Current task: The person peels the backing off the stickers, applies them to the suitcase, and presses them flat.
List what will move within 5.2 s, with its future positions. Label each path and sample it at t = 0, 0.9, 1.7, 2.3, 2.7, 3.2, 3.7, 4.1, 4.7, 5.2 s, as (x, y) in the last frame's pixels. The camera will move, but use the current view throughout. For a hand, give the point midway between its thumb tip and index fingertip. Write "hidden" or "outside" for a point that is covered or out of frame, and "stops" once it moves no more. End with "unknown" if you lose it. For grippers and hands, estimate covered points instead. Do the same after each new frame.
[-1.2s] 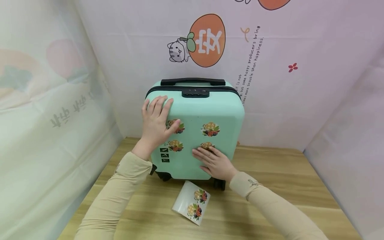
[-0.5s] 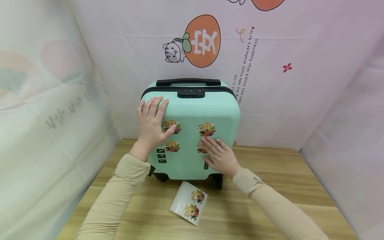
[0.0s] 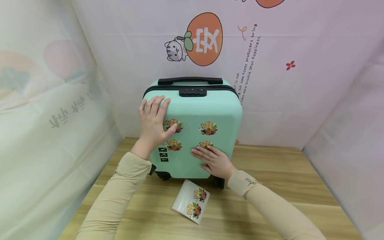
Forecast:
left hand: (177, 110) (177, 110) (178, 109) (177, 109) (178, 109) (177, 109) (177, 110) (177, 110) (176, 120) (182, 156)
right hand: (199, 160) (202, 159) (203, 160) (214, 158) (209, 162) (208, 164) (206, 149) (205, 152) (211, 158) (215, 170)

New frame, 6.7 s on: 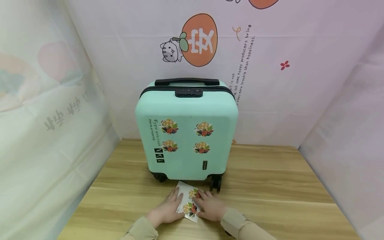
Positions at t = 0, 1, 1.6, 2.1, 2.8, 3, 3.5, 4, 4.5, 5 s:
white sticker backing sheet: (188, 201) (185, 202) (187, 204) (187, 195) (190, 190) (190, 189) (192, 188) (192, 189) (196, 192) (201, 197)
colorful fruit sticker: (190, 209) (184, 208) (185, 208) (181, 198) (183, 189) (184, 185) (186, 181) (187, 179) (189, 182) (191, 191)
left hand: (187, 205) (181, 196) (186, 194) (186, 184) (187, 175) (188, 175) (186, 178) (186, 177) (188, 176) (191, 181)
right hand: (197, 207) (195, 199) (194, 192) (199, 187) (198, 182) (198, 180) (203, 176) (200, 176) (197, 177) (196, 179)

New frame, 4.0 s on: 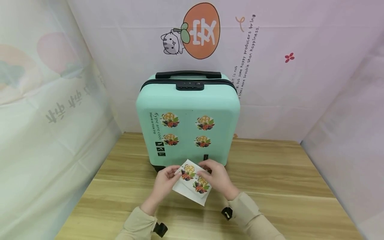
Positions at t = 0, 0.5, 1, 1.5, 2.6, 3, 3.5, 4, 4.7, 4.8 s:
white sticker backing sheet: (193, 183) (196, 186) (202, 191) (202, 180) (199, 186) (197, 186) (195, 186) (195, 183) (198, 178) (198, 177)
colorful fruit sticker: (188, 173) (190, 176) (192, 185) (192, 176) (191, 181) (189, 181) (188, 180) (188, 178) stops
right hand: (201, 170) (198, 172) (197, 173) (193, 173) (193, 178) (192, 177) (192, 177) (193, 175) stops

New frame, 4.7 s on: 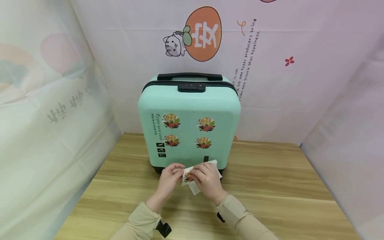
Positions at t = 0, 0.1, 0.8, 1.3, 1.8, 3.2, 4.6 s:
white sticker backing sheet: (199, 179) (199, 178) (197, 178) (195, 184) (191, 192) (184, 193) (184, 193)
colorful fruit sticker: (190, 176) (190, 176) (188, 177) (187, 181) (185, 187) (189, 182) (176, 167)
left hand: (188, 169) (188, 169) (188, 168) (187, 170) (182, 176) (178, 177) (175, 163)
right hand: (193, 174) (193, 175) (192, 176) (192, 178) (191, 184) (195, 178) (184, 166)

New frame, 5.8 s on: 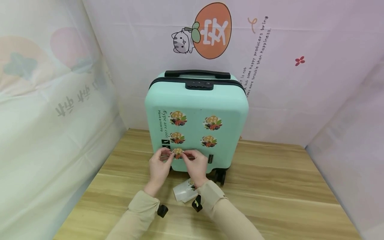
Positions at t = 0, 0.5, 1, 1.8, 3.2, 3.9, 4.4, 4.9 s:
left hand: (176, 152) (176, 151) (176, 151) (176, 152) (175, 152) (159, 138) (159, 111) (162, 106)
right hand: (185, 152) (183, 153) (185, 153) (186, 157) (188, 160) (188, 165) (188, 166) (183, 165)

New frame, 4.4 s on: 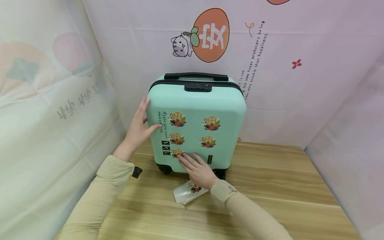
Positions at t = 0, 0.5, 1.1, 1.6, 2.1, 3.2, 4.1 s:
right hand: (188, 167) (183, 166) (181, 159) (179, 165) (178, 158) (180, 161) (181, 160)

